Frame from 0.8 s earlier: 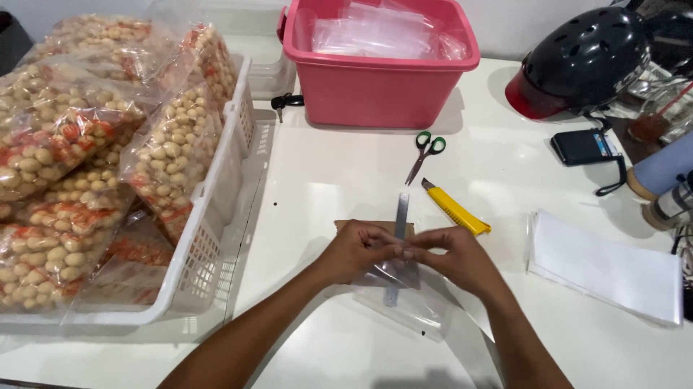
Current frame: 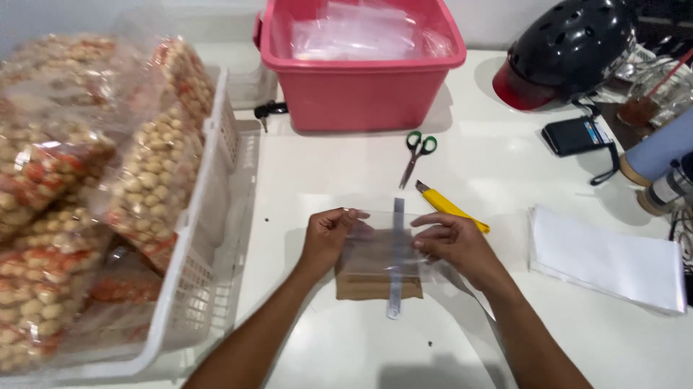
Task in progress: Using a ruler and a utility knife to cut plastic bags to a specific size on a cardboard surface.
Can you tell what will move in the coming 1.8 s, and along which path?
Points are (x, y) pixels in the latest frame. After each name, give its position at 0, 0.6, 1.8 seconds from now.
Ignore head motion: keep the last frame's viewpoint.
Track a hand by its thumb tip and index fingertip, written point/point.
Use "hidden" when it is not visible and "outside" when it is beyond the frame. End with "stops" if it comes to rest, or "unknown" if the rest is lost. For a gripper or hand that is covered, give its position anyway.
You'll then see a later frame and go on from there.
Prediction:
clear plastic bag: (388, 246) (383, 10) hidden
left hand: (358, 209)/(373, 215) (344, 198)/(358, 208) (404, 270)/(409, 253)
right hand: (416, 246)/(415, 222) outside (442, 211)/(448, 195)

